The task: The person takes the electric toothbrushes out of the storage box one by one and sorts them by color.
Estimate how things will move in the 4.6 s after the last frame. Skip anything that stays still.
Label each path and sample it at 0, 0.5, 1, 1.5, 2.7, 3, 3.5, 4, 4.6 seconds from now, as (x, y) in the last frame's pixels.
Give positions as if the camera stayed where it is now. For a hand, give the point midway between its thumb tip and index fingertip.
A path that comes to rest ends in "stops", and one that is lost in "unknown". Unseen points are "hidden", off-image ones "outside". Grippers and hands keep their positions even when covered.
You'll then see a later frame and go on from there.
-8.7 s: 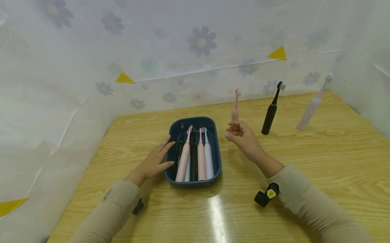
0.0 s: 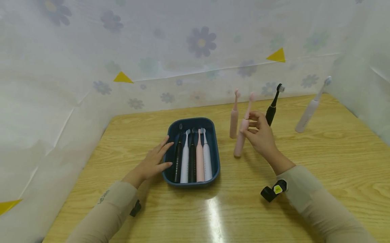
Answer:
right hand: (247, 121) (246, 119) (245, 119) (244, 121) (246, 119) (249, 120) (249, 126) (237, 136) (222, 142)

